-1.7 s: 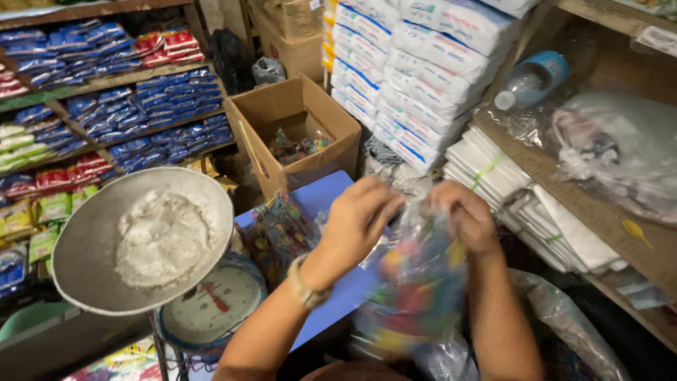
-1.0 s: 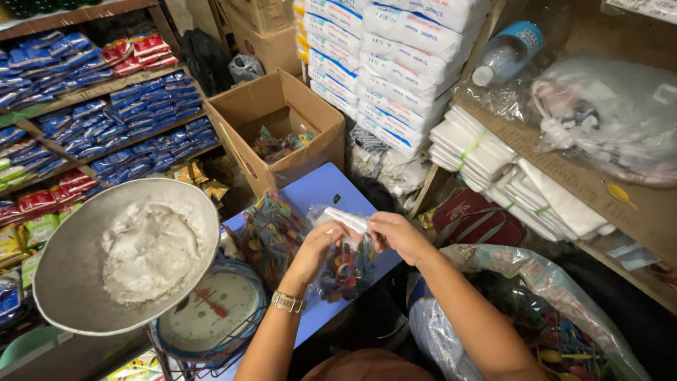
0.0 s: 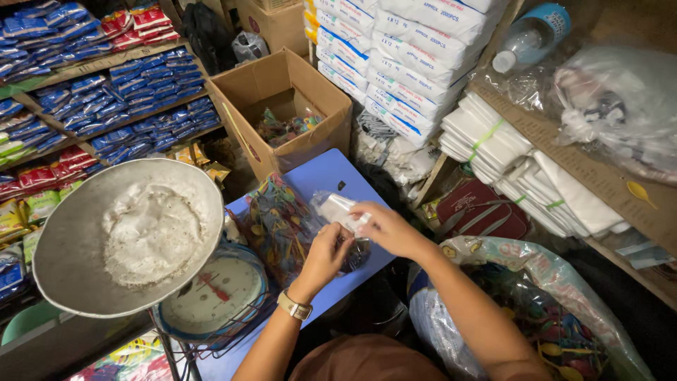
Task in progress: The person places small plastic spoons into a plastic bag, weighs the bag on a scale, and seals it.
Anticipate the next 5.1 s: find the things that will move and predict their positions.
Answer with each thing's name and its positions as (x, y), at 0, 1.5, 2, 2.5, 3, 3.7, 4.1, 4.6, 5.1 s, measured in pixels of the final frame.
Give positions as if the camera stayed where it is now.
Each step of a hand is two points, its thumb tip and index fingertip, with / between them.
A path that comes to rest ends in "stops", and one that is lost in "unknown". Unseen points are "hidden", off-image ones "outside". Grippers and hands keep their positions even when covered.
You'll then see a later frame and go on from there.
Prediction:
clear bag of colorful plastic spoons: (355, 253) (346, 262) (354, 265) (355, 264) (354, 263) (356, 262) (355, 271) (356, 266) (349, 263)
left hand: (351, 241)/(345, 239) (344, 243)/(337, 245) (346, 245)/(342, 245) (348, 251)/(341, 249) (344, 251)/(339, 245) (347, 243)/(351, 250) (353, 249)/(347, 247) (348, 249)/(342, 248) (342, 250)/(335, 250)
right hand: (363, 228)/(355, 212) (352, 244)/(345, 226) (351, 239)/(346, 233) (357, 237)/(355, 231) (355, 241)/(357, 239) (364, 232)/(369, 236) (349, 248)/(354, 245) (352, 241)/(352, 238) (351, 248)/(353, 246)

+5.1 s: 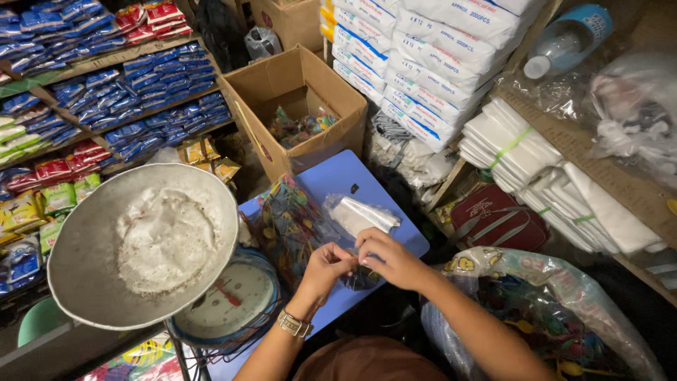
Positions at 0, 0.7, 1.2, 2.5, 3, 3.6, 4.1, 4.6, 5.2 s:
clear bag of colorful plastic spoons: (361, 275) (363, 279) (355, 284) (359, 291) (363, 288) (359, 289) (356, 262) (299, 105) (300, 116)
left hand: (354, 261)/(347, 260) (354, 254)/(356, 248) (352, 269)/(359, 249) (356, 274)/(357, 266) (356, 274)/(355, 271) (346, 281)/(344, 280) (362, 283)/(343, 252) (304, 113)/(282, 91) (347, 215)/(345, 193)
right hand: (364, 261)/(365, 259) (362, 257)/(358, 244) (365, 261)/(359, 256) (370, 267)/(366, 256) (366, 268)/(362, 260) (369, 266)/(370, 263) (351, 284)/(349, 279) (408, 274)/(408, 269) (393, 288)/(394, 285)

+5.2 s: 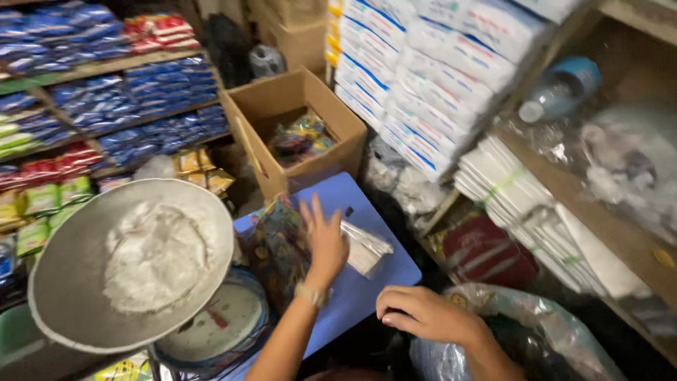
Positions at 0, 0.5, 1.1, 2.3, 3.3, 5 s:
clear bag of colorful plastic spoons: (279, 246) (279, 246) (294, 271) (90, 233) (174, 332) (333, 276)
left hand: (340, 240)/(339, 217) (305, 310)/(300, 278) (295, 291)/(294, 288) unknown
right hand: (385, 321)/(386, 317) (371, 336)/(369, 332) (330, 302)/(326, 271) (189, 181)/(174, 177) (333, 290)/(332, 291) (387, 213)/(387, 229)

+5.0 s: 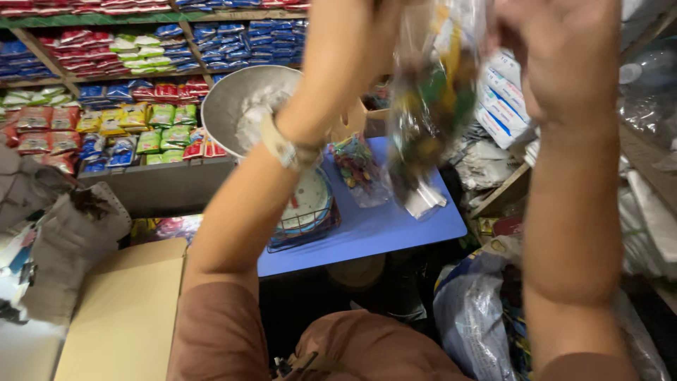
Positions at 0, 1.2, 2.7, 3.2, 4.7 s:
clear bag of colorful plastic spoons: (432, 106) (403, 199) (408, 205) (500, 121) (401, 213)
left hand: outside/(389, 10) (393, 196)/(396, 195) (403, 195)/(410, 189) (528, 163)/(549, 153) (401, 186)/(397, 195)
right hand: outside/(502, 9) (408, 201)/(409, 176) (423, 201)/(433, 201) (499, 174)/(492, 166) (413, 191)/(415, 190)

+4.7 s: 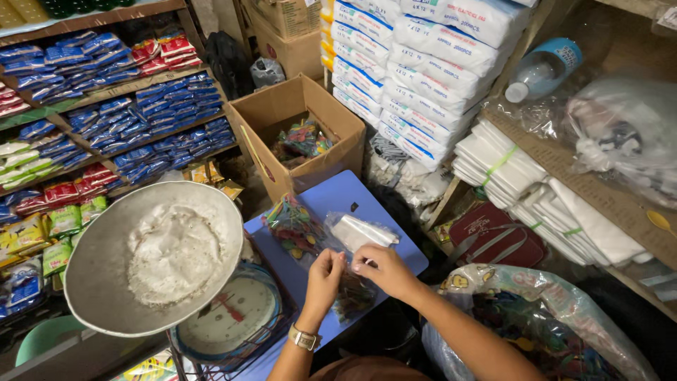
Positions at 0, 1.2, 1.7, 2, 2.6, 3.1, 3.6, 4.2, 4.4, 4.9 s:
clear bag of colorful plastic spoons: (352, 292) (345, 296) (348, 293) (360, 276) (359, 288) stops
left hand: (343, 256)/(342, 267) (345, 277)/(340, 278) (355, 272)/(347, 274) (355, 265)/(357, 254) (356, 273)/(360, 257) (353, 273)/(357, 259) (357, 271)/(355, 264) (353, 276)/(351, 268) (343, 281)/(346, 276) (344, 269)/(348, 273)
right hand: (356, 266)/(359, 263) (354, 281)/(359, 278) (360, 280)/(365, 275) (367, 264)/(362, 248) (365, 264)/(365, 262) (373, 250)/(372, 251) (365, 267)/(368, 264) stops

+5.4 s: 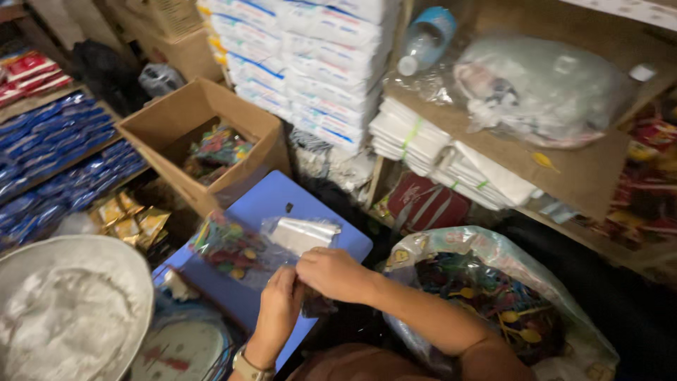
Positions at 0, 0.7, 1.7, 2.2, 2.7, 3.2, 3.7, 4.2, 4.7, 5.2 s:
clear bag of colorful plastic spoons: (315, 300) (309, 303) (305, 304) (307, 301) (301, 316) (301, 305) (307, 309) (310, 304) (215, 136) (204, 149)
left hand: (302, 284)/(297, 278) (307, 286)/(306, 277) (295, 287)/(290, 284) (298, 282)/(296, 277) (297, 299)/(296, 287) (289, 299)/(287, 293) (292, 312)/(289, 306) (323, 328)/(299, 271) (222, 131)/(180, 126) (266, 241)/(254, 237)
right hand: (302, 279)/(308, 275) (311, 273)/(307, 267) (302, 284)/(303, 277) (309, 274)/(301, 263) (312, 277)/(310, 276) (297, 287)/(293, 281) (309, 280)/(312, 282) (310, 275)/(309, 275) (364, 227)/(356, 208) (297, 261)/(277, 249)

